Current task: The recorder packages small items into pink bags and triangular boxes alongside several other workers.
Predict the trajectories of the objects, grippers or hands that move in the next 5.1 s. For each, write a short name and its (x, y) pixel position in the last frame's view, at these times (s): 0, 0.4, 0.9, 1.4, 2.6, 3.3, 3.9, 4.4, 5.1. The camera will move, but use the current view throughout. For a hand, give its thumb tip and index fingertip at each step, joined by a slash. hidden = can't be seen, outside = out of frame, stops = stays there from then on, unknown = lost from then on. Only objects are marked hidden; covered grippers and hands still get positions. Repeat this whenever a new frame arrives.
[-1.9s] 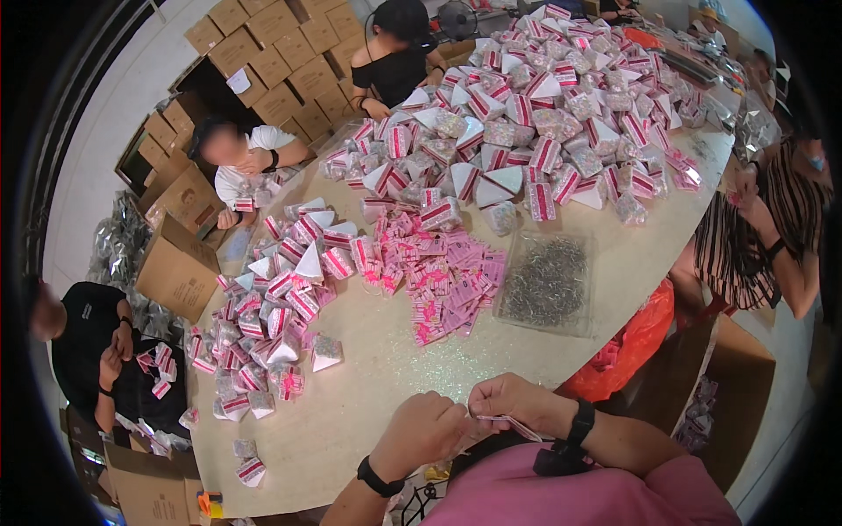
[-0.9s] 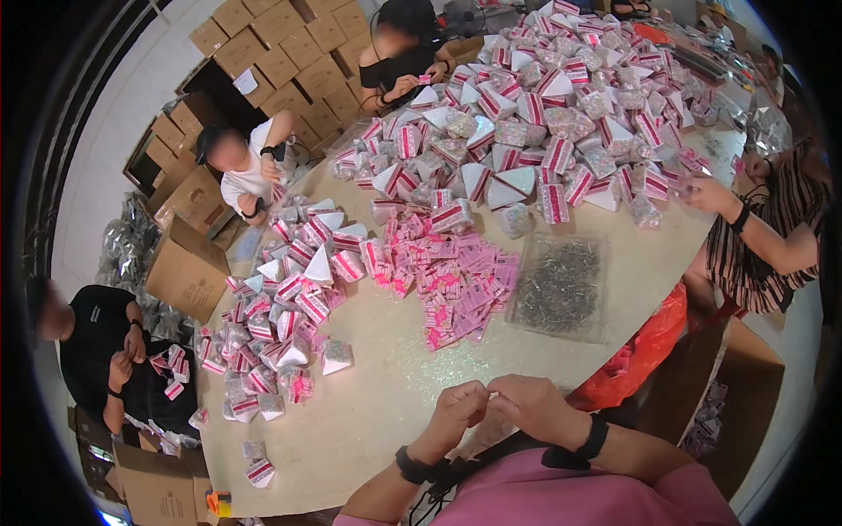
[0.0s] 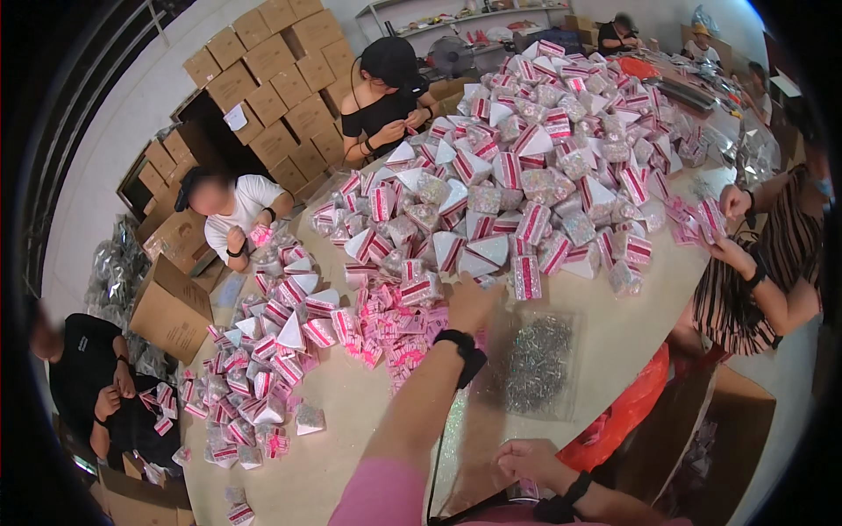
triangular clear packet with pink-striped label: (485, 283) (480, 301) (364, 416) (342, 454) (347, 486) (350, 482) (354, 480) (362, 483) (373, 470)
left hand: (499, 286)/(471, 277) (483, 284)/(466, 285) (378, 412)/(387, 396) (383, 460)/(356, 424) (397, 487)/(362, 442) (402, 474)/(349, 444) (402, 479)/(355, 443) (409, 480)/(359, 447) (425, 468)/(384, 445)
right hand: (500, 461)/(495, 461) (505, 465)/(499, 464) (507, 457)/(501, 457) (424, 478)/(416, 471) (409, 484)/(400, 477) (414, 483)/(407, 476) (416, 484)/(408, 475) (422, 485)/(422, 477) (434, 468)/(435, 467)

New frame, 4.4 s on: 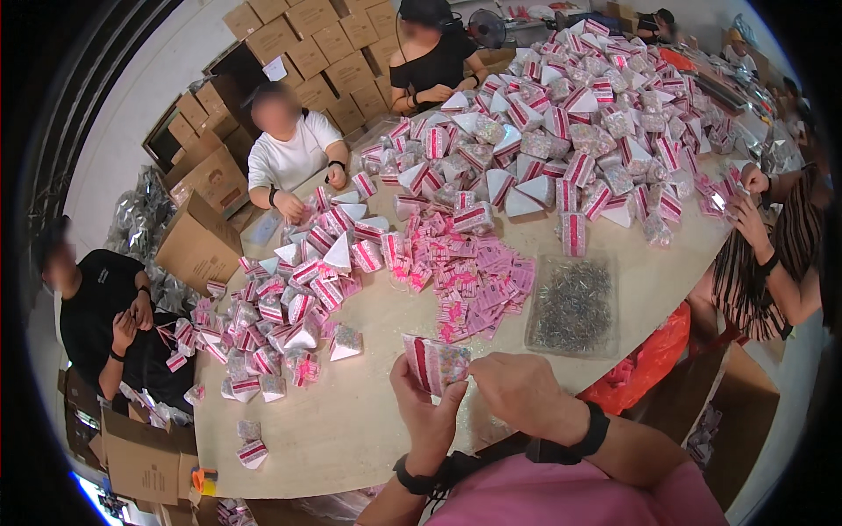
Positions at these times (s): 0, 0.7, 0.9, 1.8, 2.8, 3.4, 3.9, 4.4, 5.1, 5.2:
triangular clear packet with pink-striped label: (435, 363) (449, 360) (461, 364) (452, 378) hidden (456, 212) (386, 357) (519, 358) (234, 398) (218, 412)
left hand: (467, 382)/(414, 351) (477, 379)/(434, 356) (477, 381)/(431, 354) (475, 392)/(436, 370) (589, 222)/(563, 209) (442, 200)/(456, 192) (370, 321)/(386, 325) (533, 322)/(537, 315) (207, 393)/(210, 387) (196, 412)/(199, 407)
right hand: (481, 387)/(482, 376) (489, 374)/(490, 373) (491, 376)/(496, 372) (473, 384)/(479, 384) (556, 400)/(548, 401) (575, 325)/(571, 322) (585, 271)/(586, 270) (535, 292)/(535, 285) (469, 339)/(467, 342) (467, 347)/(464, 351)

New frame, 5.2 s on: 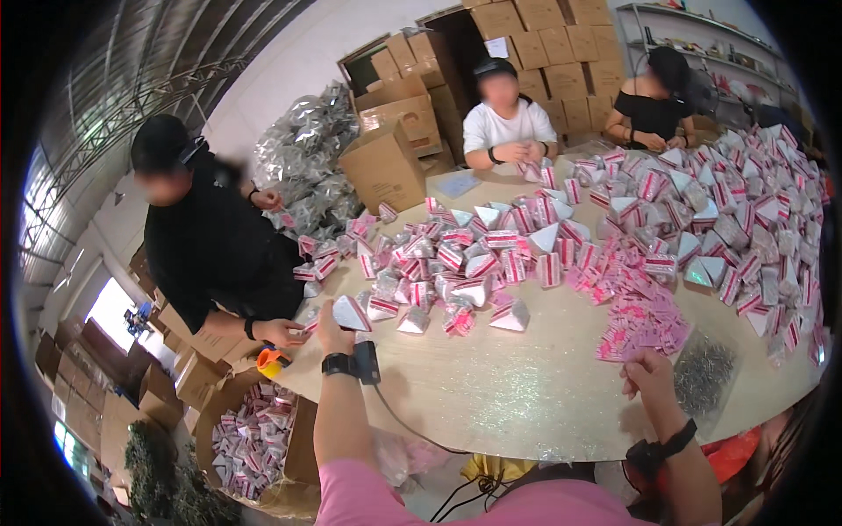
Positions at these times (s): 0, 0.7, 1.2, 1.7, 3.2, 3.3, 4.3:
triangular clear packet with pink-striped label: (350, 313) (318, 328) (305, 337) (365, 344) (567, 399) (566, 401) (579, 396)
left hand: (328, 301)/(332, 298) (294, 320)/(300, 318) (303, 346)/(289, 330) (340, 337)/(353, 329) (586, 386)/(586, 374) (584, 386)/(585, 375) (607, 396)/(598, 377)
right hand: (631, 366)/(627, 368) (614, 384)/(612, 387) (608, 386)/(605, 389) (608, 397)/(606, 400) (598, 412)/(603, 386) (600, 411)/(604, 387) (712, 372)/(713, 376)

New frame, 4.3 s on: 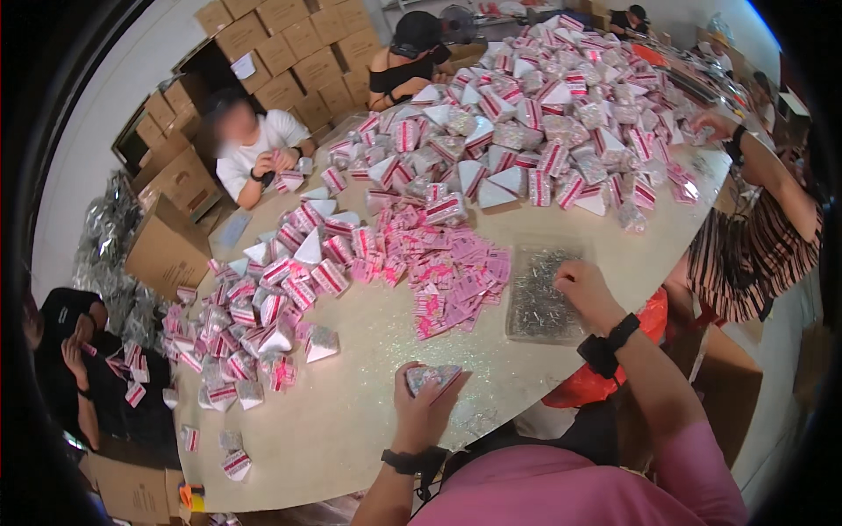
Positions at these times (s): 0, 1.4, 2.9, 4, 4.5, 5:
triangular clear packet with pink-striped label: (432, 380) (461, 359) stops
small bunch of pink paper tags: hidden hidden (467, 362) (529, 313) (516, 362) (515, 369)
left hand: (445, 381)/(425, 365) (437, 300)/(437, 298) (469, 337)/(466, 341) (526, 318)/(526, 324) (517, 333)/(516, 336) (500, 364)/(499, 365)
right hand: (559, 284)/(562, 285) (558, 295)/(558, 300) (478, 322)/(472, 316) (539, 287)/(533, 295) (524, 325)/(521, 328) (511, 344)/(509, 345)

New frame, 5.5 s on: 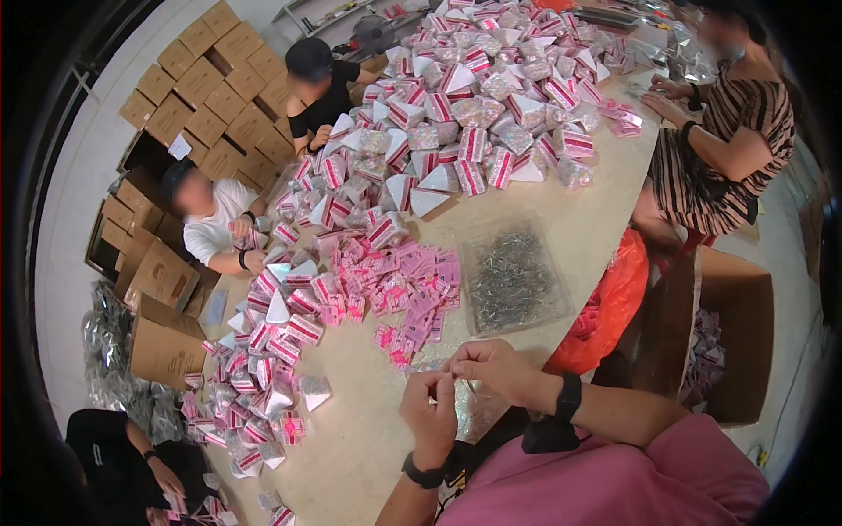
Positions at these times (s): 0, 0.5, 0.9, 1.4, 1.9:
small bunch of pink paper tags: (503, 396) (522, 421) hidden hidden hidden
left hand: (446, 377)/(443, 380) (469, 426)/(466, 412) (471, 413)/(474, 417) (448, 406)/(438, 403) (457, 397)/(428, 373)
right hand: (455, 367)/(449, 371) (478, 417)/(485, 423) (477, 418)/(475, 405) (487, 408)/(484, 401) (482, 412)/(483, 401)

